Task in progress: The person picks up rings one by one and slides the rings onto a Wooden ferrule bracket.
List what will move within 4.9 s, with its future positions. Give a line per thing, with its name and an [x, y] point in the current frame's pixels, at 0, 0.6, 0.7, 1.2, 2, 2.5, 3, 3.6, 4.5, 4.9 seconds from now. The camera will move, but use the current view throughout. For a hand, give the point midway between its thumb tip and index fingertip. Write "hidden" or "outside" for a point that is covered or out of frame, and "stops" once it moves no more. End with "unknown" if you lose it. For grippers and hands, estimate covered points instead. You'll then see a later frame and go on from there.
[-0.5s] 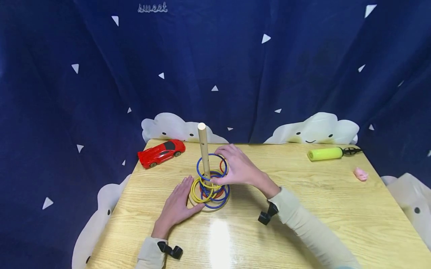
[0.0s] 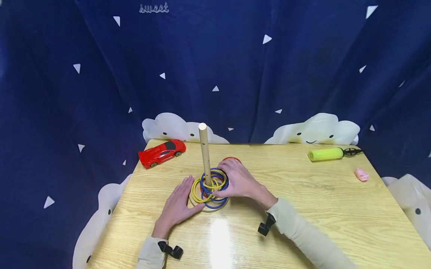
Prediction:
red plastic ring: [231, 166] [231, 166] [231, 166] [231, 166] [231, 166] [232, 167] [234, 165] [235, 163] [235, 133] [229, 121]
right hand: [217, 181] [224, 183] [226, 180] [235, 168] [234, 168] [235, 169] [237, 167] [238, 164] [239, 135] [234, 124]

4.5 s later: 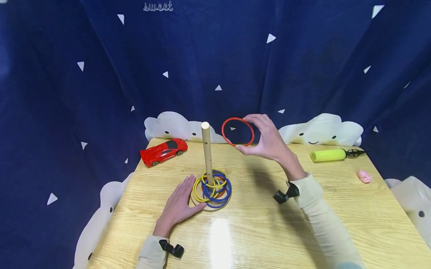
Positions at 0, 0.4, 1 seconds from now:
red plastic ring: [238, 132] [233, 120] [212, 140]
right hand: [242, 135] [237, 123] [218, 141]

